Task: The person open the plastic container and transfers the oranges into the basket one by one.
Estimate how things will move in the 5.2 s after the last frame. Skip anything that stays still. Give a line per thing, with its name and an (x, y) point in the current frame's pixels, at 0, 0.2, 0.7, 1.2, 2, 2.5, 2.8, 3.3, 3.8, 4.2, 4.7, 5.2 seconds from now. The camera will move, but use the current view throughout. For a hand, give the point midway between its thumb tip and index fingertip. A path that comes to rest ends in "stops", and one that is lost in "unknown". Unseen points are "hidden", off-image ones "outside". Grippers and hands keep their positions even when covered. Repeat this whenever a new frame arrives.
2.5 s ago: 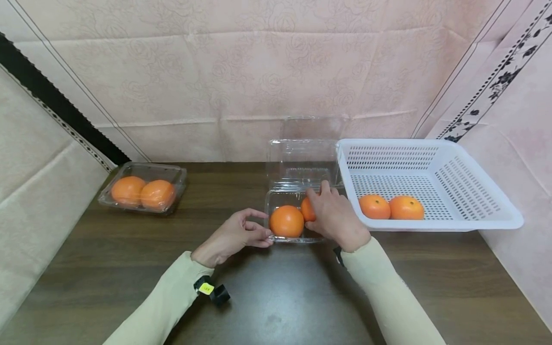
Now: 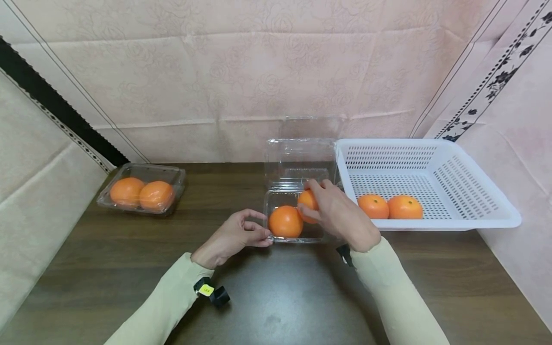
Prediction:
orange: (311, 206) (313, 208) (314, 209) (315, 207) (316, 208) (316, 205) (318, 205) (320, 200) (324, 198) (330, 194) (337, 190) (346, 187)
right hand: (299, 200) (302, 203) (304, 209) (306, 207) (306, 208) (306, 207) (307, 209) (310, 203) (315, 202) (320, 198) (326, 194) (335, 191)

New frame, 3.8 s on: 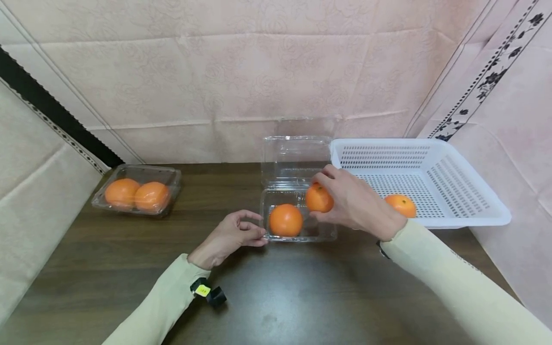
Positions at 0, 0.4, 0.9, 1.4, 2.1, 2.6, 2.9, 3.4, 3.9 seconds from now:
orange: (320, 197) (326, 194) (332, 190) (341, 187) (352, 183) (361, 182) (366, 183) (376, 183) (385, 185)
right hand: (311, 202) (315, 198) (322, 193) (330, 190) (342, 185) (352, 183) (357, 185) (363, 187) (375, 188)

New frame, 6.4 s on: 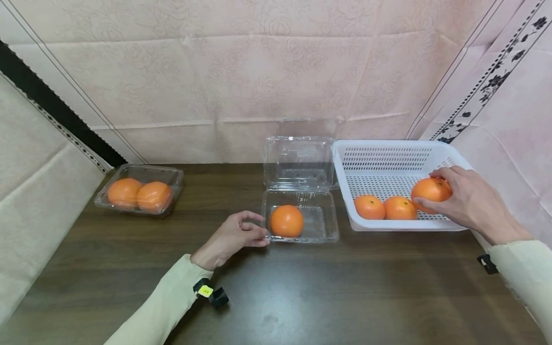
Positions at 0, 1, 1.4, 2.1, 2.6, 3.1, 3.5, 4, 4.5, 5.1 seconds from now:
orange: (431, 195) (434, 202) (433, 205) stops
right hand: (421, 191) (426, 198) (426, 200) (427, 204) (424, 200) (425, 199) (424, 196) (420, 193) (413, 192) (407, 191)

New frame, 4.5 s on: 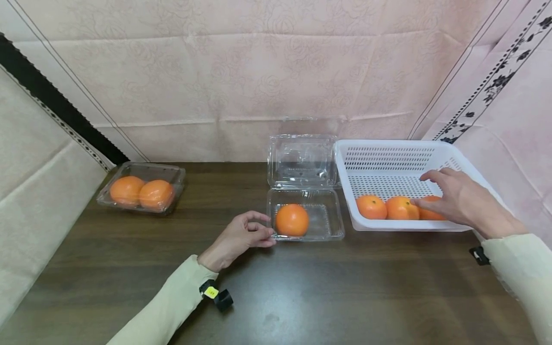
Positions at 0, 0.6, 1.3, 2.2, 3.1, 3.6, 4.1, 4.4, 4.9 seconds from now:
right hand: (415, 192) (410, 191) (392, 190) (374, 190) (355, 191) (345, 192) (334, 196) (327, 200) (315, 205)

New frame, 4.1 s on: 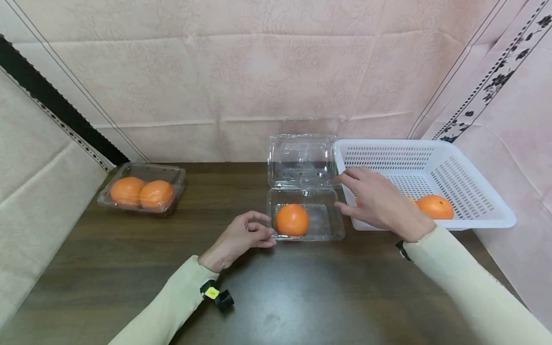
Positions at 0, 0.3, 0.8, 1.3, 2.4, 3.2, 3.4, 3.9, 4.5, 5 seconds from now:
right hand: (334, 195) (327, 199) (315, 205) (303, 213) (287, 218) (284, 211) (284, 211) (283, 217) (285, 216) (286, 213)

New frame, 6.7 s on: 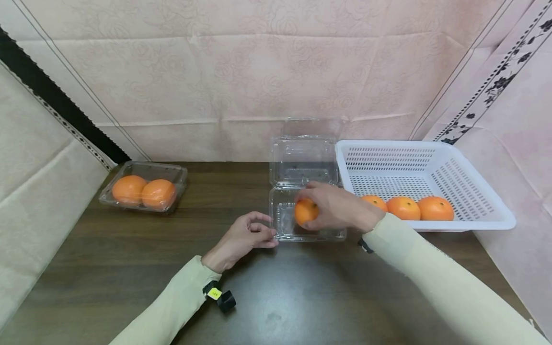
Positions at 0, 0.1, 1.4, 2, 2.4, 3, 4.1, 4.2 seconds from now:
orange: (308, 214) (309, 212) (323, 194) (334, 182) (341, 176) (353, 170) (364, 169) (364, 168)
right hand: (297, 215) (298, 215) (314, 197) (325, 186) (332, 179) (345, 169) (354, 166) (353, 166)

